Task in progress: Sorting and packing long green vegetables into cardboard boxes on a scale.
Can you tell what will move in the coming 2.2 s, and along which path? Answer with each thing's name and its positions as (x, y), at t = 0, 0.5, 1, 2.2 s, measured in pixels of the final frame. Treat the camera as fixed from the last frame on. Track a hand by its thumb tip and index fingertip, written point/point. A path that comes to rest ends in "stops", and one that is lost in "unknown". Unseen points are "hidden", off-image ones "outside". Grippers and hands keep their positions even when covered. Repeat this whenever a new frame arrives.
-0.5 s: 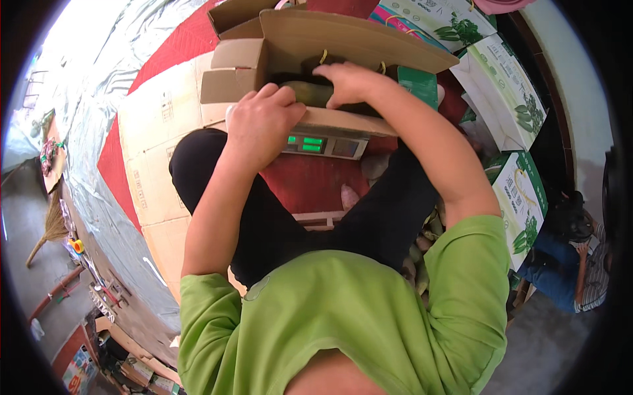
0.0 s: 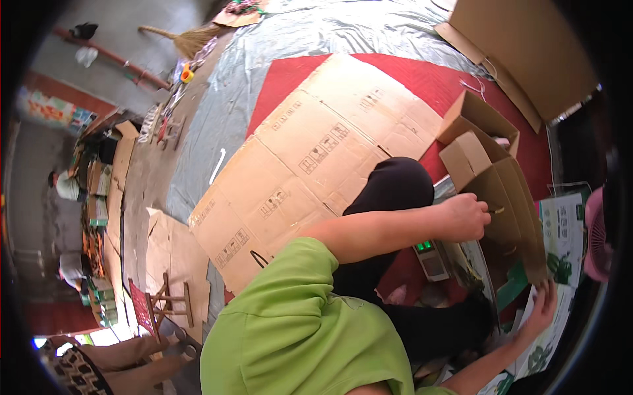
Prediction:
left hand: (468, 234)/(465, 233) (465, 232)/(463, 231) (462, 212)/(472, 214) (458, 221)/(470, 222)
right hand: (544, 291)/(550, 279) (479, 340)/(486, 339) (393, 347)/(411, 350) (405, 352)/(422, 354)

